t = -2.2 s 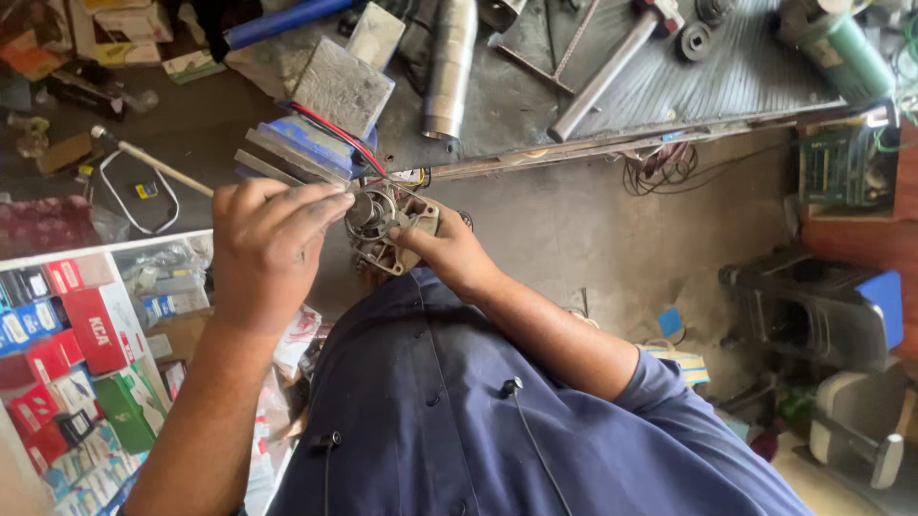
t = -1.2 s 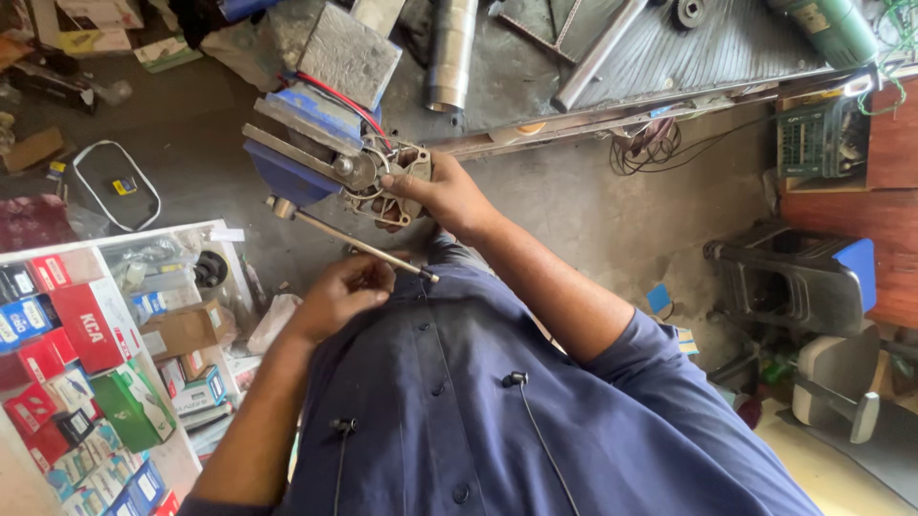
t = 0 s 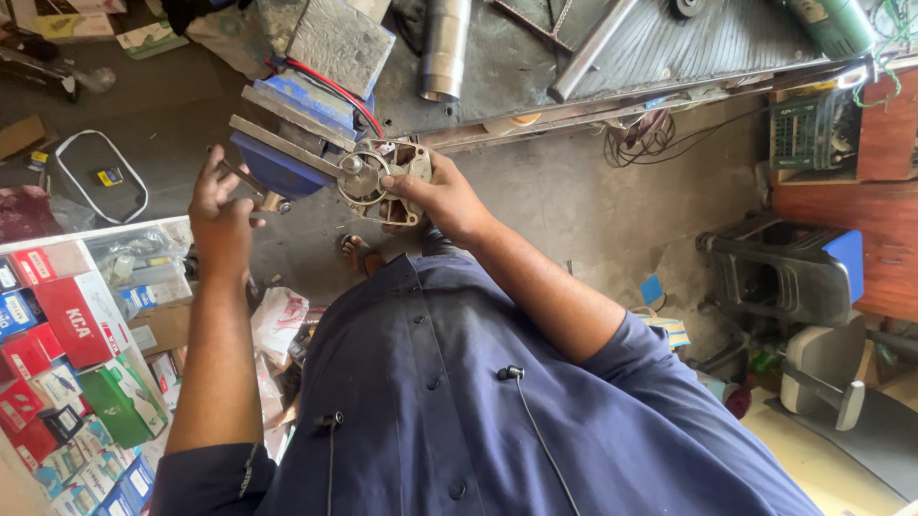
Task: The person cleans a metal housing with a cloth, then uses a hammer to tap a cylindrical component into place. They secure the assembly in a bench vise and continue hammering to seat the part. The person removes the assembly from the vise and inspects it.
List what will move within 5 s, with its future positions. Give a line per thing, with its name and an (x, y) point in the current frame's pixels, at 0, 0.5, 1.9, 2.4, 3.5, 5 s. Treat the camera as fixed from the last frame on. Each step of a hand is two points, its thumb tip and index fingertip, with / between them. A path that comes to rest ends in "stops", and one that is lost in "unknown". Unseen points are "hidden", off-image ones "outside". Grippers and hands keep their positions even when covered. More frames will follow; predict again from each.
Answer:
steel shaft with bearing: (356, 172) (361, 182) (342, 161) (336, 165) (355, 169) (351, 162)
red-headed hammer: (595, 46) (595, 46) (595, 46) (595, 46) (595, 46) (316, 290)
steel bench vise handle: (250, 182) (247, 182) (258, 202) (156, 187) hidden (302, 211)
left hand: (255, 174)/(208, 86) (263, 180)/(198, 81) (265, 148)/(266, 116) (104, 156)/(114, 146) (364, 187)/(337, 172) (365, 328)/(321, 305)
right hand: (374, 170)/(366, 151) (376, 174)/(364, 154) (367, 164)/(359, 156) (368, 162)/(358, 152) (368, 163)/(355, 146) (367, 152)/(357, 149)

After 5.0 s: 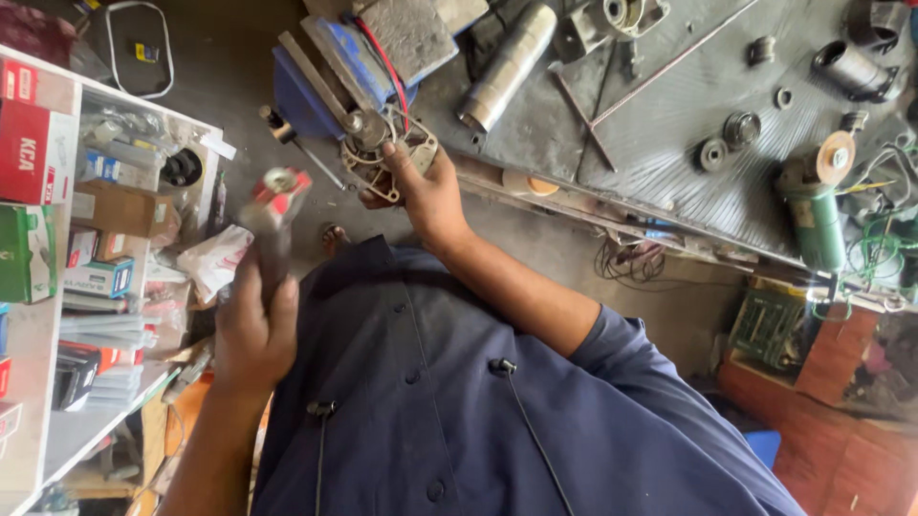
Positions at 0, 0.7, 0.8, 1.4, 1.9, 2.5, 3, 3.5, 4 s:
cast metal housing: (390, 155) (381, 178) (377, 181) (424, 190) (592, 250) (689, 230) (512, 191) (394, 173) (451, 222)
steel shaft with bearing: (364, 129) (354, 165) (352, 169) (382, 169) (576, 218) (683, 202) (484, 159) (378, 141) (445, 184)
red-headed hammer: (273, 229) (304, 215) (297, 220) (294, 255) (474, 193) (620, 155) stops
left hand: (297, 282)/(269, 242) (298, 259)/(282, 210) (293, 265)/(274, 217) (299, 285)/(286, 258) (462, 232)/(491, 186) (698, 199)/(711, 166) (473, 165)/(474, 132) (252, 102)/(243, 74) (330, 190)/(317, 185)
right hand: (382, 127)/(376, 122) (366, 153)/(362, 165) (366, 157)/(360, 163) (417, 185)/(415, 177) (586, 243)/(593, 232) (658, 232)/(681, 218) (520, 242)/(518, 149) (357, 218)/(419, 124) (396, 246)/(482, 174)

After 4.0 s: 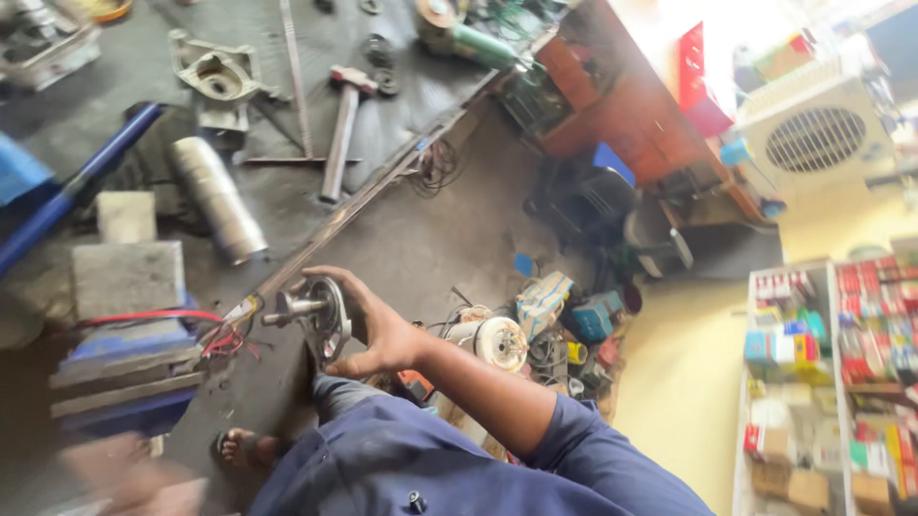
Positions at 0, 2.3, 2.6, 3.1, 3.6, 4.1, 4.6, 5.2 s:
cast metal housing: (327, 318) (254, 356) (233, 361) (237, 366) (239, 365) (238, 365) (237, 361) (233, 369)
steel shaft with bearing: (291, 308) (220, 370) (194, 378) (197, 378) (199, 378) (198, 381) (200, 377) (195, 382)
steel bench vise handle: hidden (170, 456) (142, 474) (238, 452) (60, 494) (201, 466) (198, 451) (190, 451)
left hand: (231, 414)/(220, 426) (229, 430)/(232, 414) outside/(119, 479) (272, 495)/(274, 494) outside (310, 443)/(292, 458) (326, 385)/(314, 396) (303, 341)/(271, 292)
right hand: (323, 375)/(298, 272) (246, 395)/(210, 316) (238, 404)/(188, 316) (231, 417)/(181, 316) (245, 414)/(199, 319) (236, 420)/(182, 317) (224, 420)/(159, 313) (175, 437)/(133, 316)

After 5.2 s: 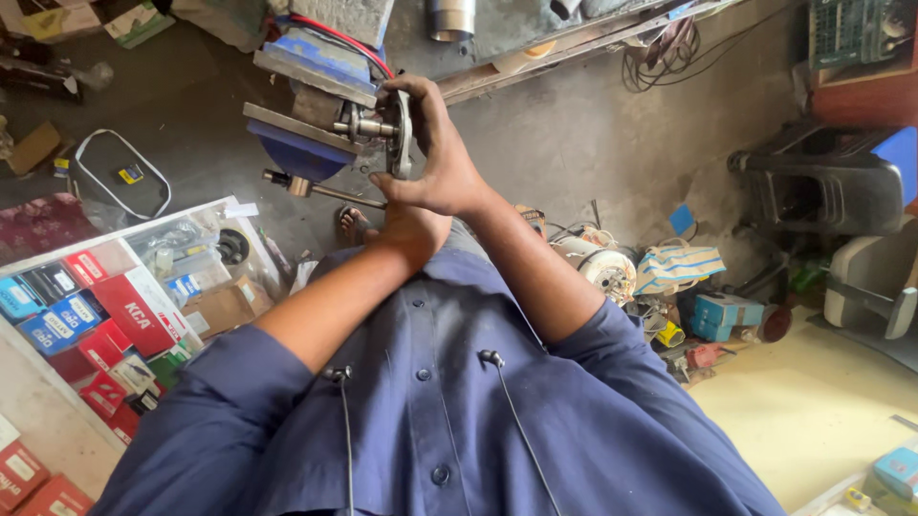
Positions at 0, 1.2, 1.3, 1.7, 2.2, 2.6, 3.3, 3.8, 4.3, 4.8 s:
cast metal housing: (400, 135) (400, 119) (400, 119) (400, 119) (400, 119) (400, 119) (400, 121) (402, 118) (402, 120) (515, 112)
red-headed hammer: (565, 7) (565, 7) (565, 7) outside (479, 41) (165, 179) (341, 178) (345, 183) (312, 188) (292, 198)
left hand: (467, 152)/(464, 81) (485, 194)/(481, 190) (496, 185)/(497, 177) (404, 223)/(414, 197) (487, 190)/(453, 128) (275, 234)/(265, 207) (338, 251)/(329, 211) (359, 262)/(341, 224) (346, 260)/(324, 226) (338, 254)/(304, 220)
right hand: (330, 166)/(342, 15) outside outside outside (485, 201)/(471, 143) (395, 203)/(421, 45) (368, 159)/(371, 53) (364, 161)/(369, 49) (370, 159)/(369, 49) (458, 144)/(491, 46)

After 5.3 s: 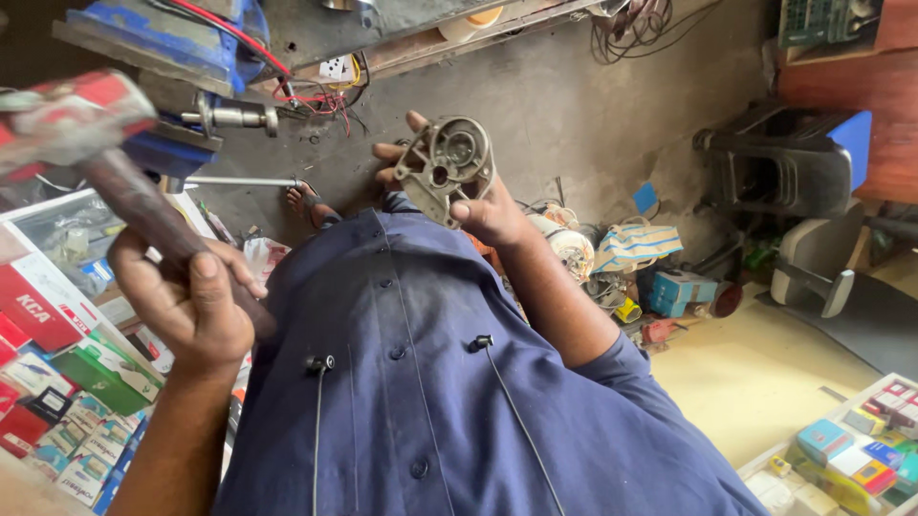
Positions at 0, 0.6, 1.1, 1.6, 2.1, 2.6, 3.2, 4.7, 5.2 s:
cast metal housing: (446, 168) (474, 101) outside outside stops
steel shaft with bearing: (232, 116) (232, 116) (232, 116) (232, 116) (232, 116) (232, 116) (206, 101) (321, 194) (374, 142)
red-headed hammer: (122, 186) (274, 200) (304, 184) (428, 12) outside outside outside stops
steel bench vise handle: (232, 182) (232, 182) (232, 182) (223, 180) (210, 178) (194, 181) (183, 191) (23, 181) hidden
left hand: (207, 259)/(166, 223) (300, 254)/(265, 218) (329, 234)/(289, 202) (330, 165)/(278, 85) (176, 151)/(132, 135) (176, 135)/(181, 111) (142, 119)/(217, 144) (296, 231)/(278, 175) (404, 157)/(414, 130)
right hand: (458, 210)/(417, 113) (473, 103)/(449, 62) unknown

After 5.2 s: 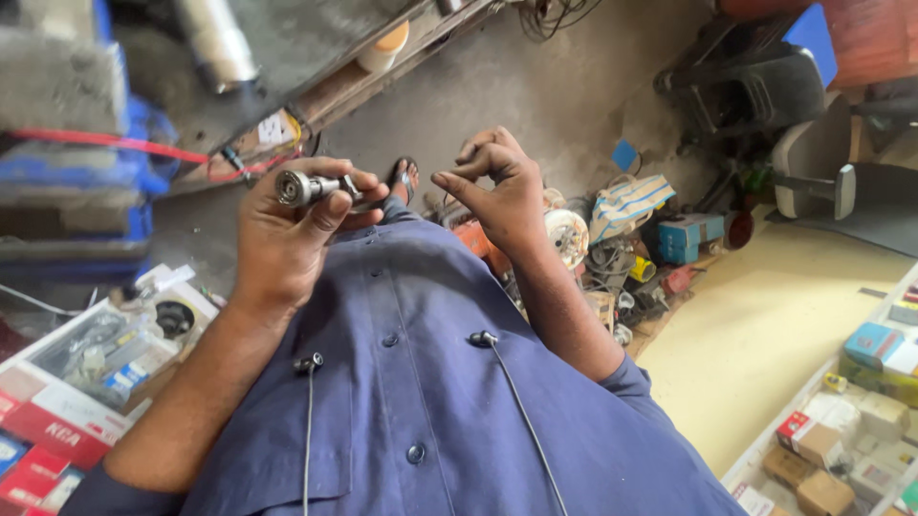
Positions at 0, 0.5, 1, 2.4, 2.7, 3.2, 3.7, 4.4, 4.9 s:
steel shaft with bearing: (316, 188) (353, 114) (177, 187) (96, 171) (106, 173) (99, 175) (96, 176) (94, 182) (80, 192)
steel bench vise handle: hidden hidden hidden outside (167, 276) (124, 281) (125, 271) (77, 300) (200, 259)
left hand: (341, 193)/(345, 166) (369, 125)/(300, 78) (110, 291)/(48, 292) outside (216, 264)/(214, 241) (189, 243)/(194, 240) (206, 225)/(206, 207) (248, 334)/(211, 346) (360, 228)/(331, 226)
right hand: (440, 183)/(457, 177) (408, 126)/(379, 84) (175, 239)/(143, 214) (48, 223)/(4, 185) (56, 229)/(8, 189) (56, 219)/(2, 179) (49, 220)/outside (78, 213)/(27, 171) (83, 211)/(23, 174)

